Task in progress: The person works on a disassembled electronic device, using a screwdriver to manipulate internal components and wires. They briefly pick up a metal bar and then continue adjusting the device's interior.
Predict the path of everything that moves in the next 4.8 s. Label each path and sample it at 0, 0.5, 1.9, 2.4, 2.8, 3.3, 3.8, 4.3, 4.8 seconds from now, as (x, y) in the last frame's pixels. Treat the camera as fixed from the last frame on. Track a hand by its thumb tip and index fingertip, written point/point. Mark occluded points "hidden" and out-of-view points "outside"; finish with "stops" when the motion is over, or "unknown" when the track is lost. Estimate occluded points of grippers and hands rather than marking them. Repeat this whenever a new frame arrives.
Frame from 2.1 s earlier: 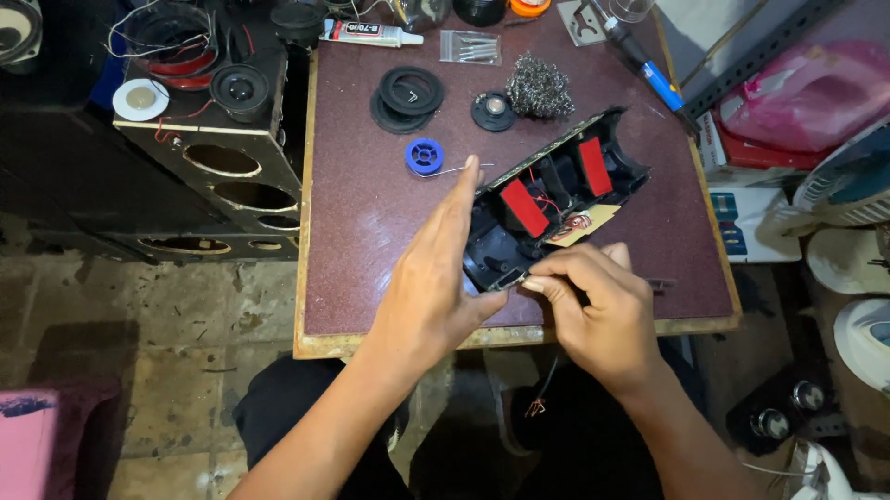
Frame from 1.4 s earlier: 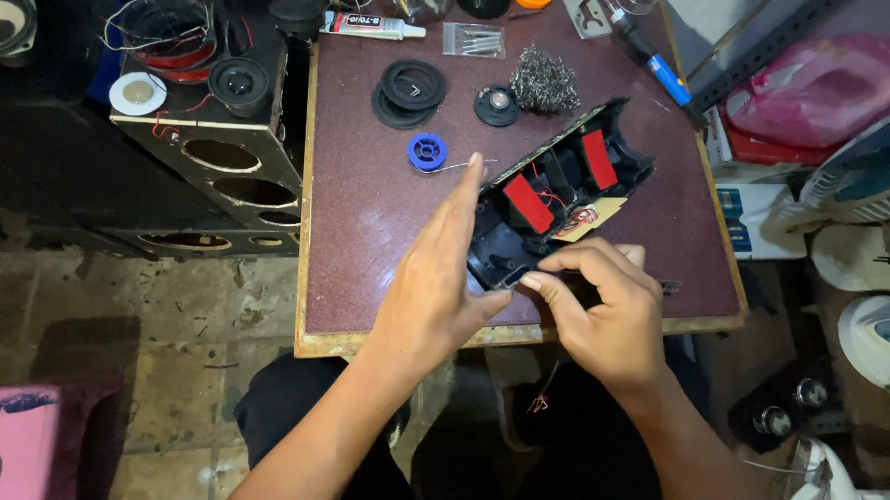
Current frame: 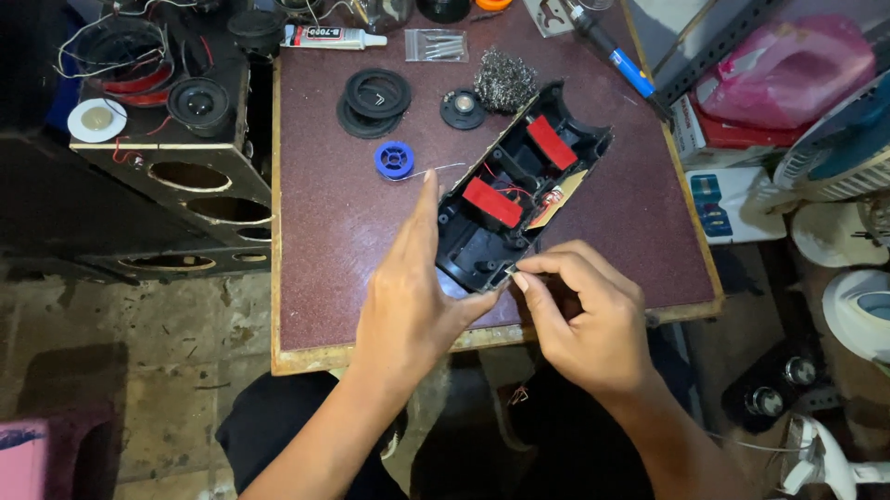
right hand: (524, 273)/(523, 267) (536, 266)/(530, 251) (529, 268)/(515, 266) stops

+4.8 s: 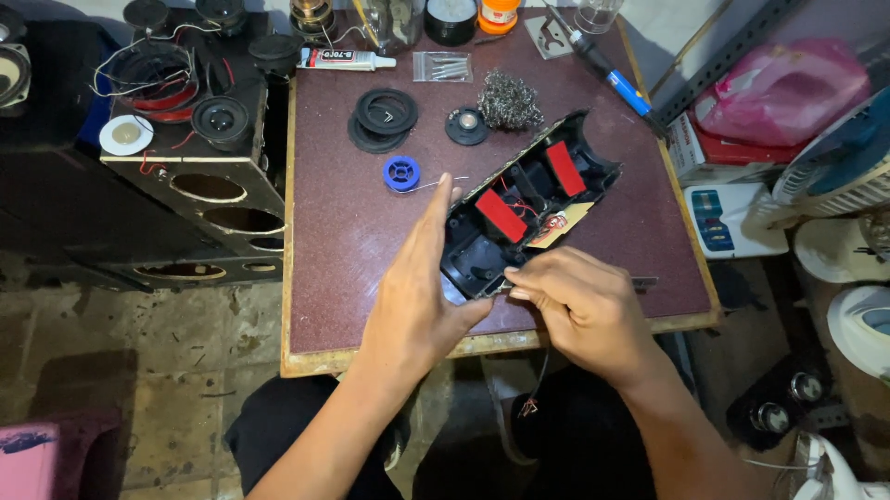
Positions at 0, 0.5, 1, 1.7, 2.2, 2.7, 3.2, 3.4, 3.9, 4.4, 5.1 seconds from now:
left hand: (489, 310)/(445, 182) (486, 305)/(442, 177) (489, 310)/(447, 182) (486, 310)/(443, 182) (488, 312)/(442, 180) (488, 310)/(441, 181) (490, 312)/(442, 178) (491, 310)/(441, 179) (489, 311)/(445, 184) (490, 312)/(447, 187) (510, 306)/(453, 185)
right hand: (520, 280)/(508, 272) (510, 293)/(514, 276) (516, 289)/(504, 287) (516, 287)/(509, 294) (523, 293)/(525, 289) (516, 336)/(519, 287) (524, 286)/(523, 280) (521, 282)/(520, 279) (516, 281)/(515, 280) (518, 274)/(511, 282) (534, 284)/(528, 268)

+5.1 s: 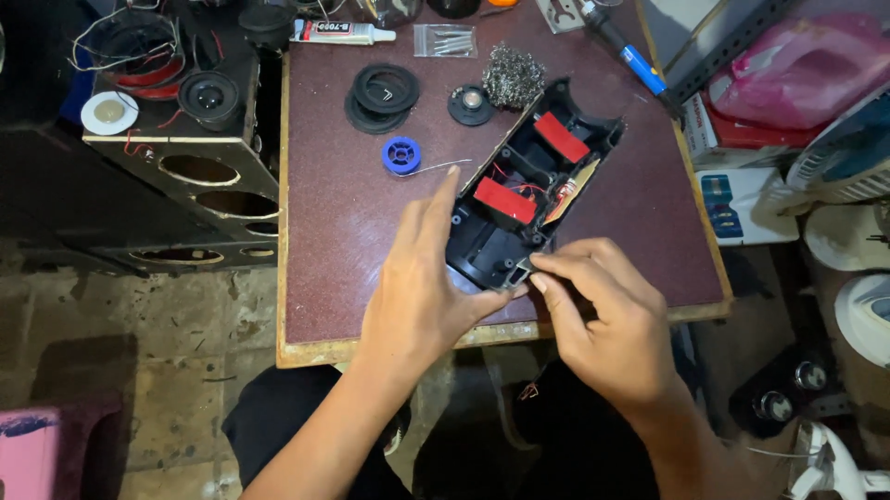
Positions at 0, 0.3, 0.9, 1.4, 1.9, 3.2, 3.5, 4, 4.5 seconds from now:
open black speaker housing with red pads: (531, 186) (531, 183) (518, 170) stops

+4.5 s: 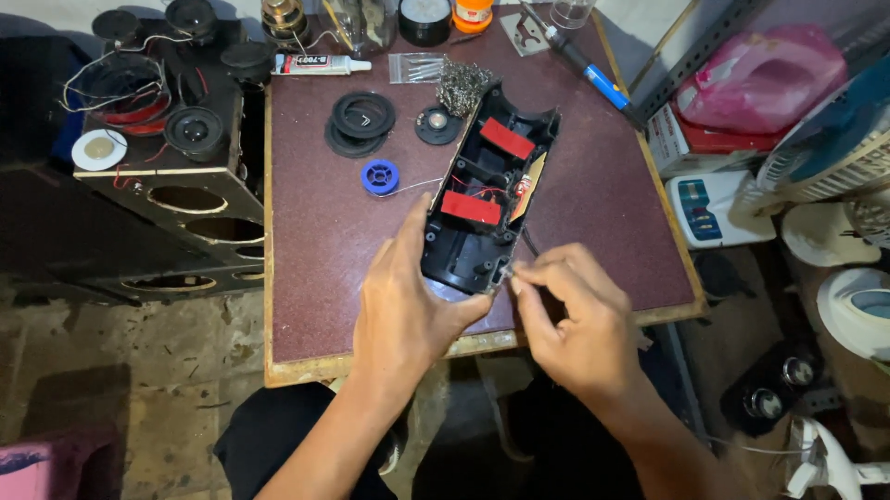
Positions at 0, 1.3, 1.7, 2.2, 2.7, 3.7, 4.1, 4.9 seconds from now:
right hand: (521, 282)/(516, 270) (530, 269)/(526, 263) (525, 272)/(523, 266) (526, 274)/(523, 268) (517, 282)/(516, 274) (534, 268)/(507, 275) (529, 279)/(509, 279) (520, 272)/(514, 274)

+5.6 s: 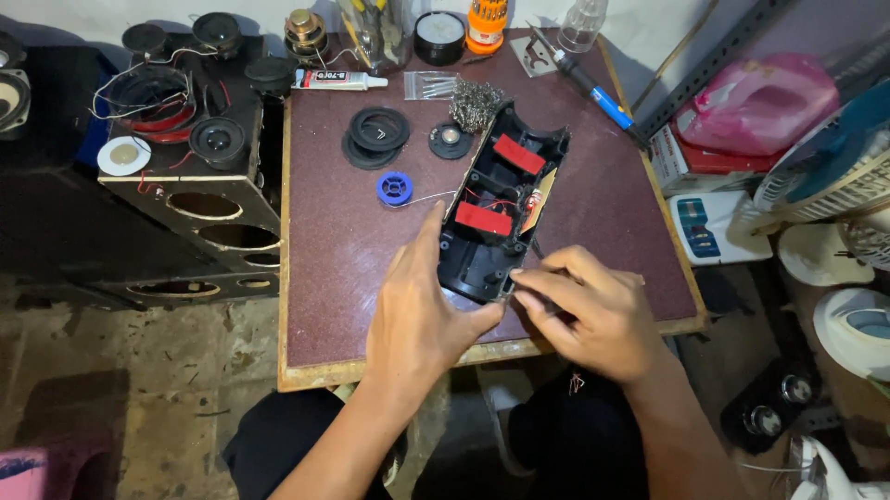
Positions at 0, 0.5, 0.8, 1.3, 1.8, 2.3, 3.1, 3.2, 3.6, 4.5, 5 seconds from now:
open black speaker housing with red pads: (499, 201) (504, 202) (504, 203) (504, 202) (503, 202) (503, 204) (503, 206) (498, 210) (490, 223) stops
small metal screwdriver bit: hidden hidden hidden hidden hidden hidden (552, 247) (579, 216) hidden hidden hidden
left hand: (496, 310)/(436, 201) (494, 310)/(440, 203) (495, 311)/(442, 202) (495, 310)/(438, 201) (495, 310)/(437, 201) (492, 311)/(441, 201) (494, 310)/(442, 199) (494, 310)/(442, 201) (486, 321)/(432, 212) (486, 320)/(425, 215) (479, 319)/(431, 212)
right hand: (523, 290)/(518, 274) (556, 284)/(518, 287) (558, 286)/(518, 288) (555, 287)/(517, 287) (561, 288)/(531, 284) (549, 291)/(546, 291) (566, 253)/(567, 250) (593, 231)/(587, 221) (578, 145)/(568, 151) outside outside

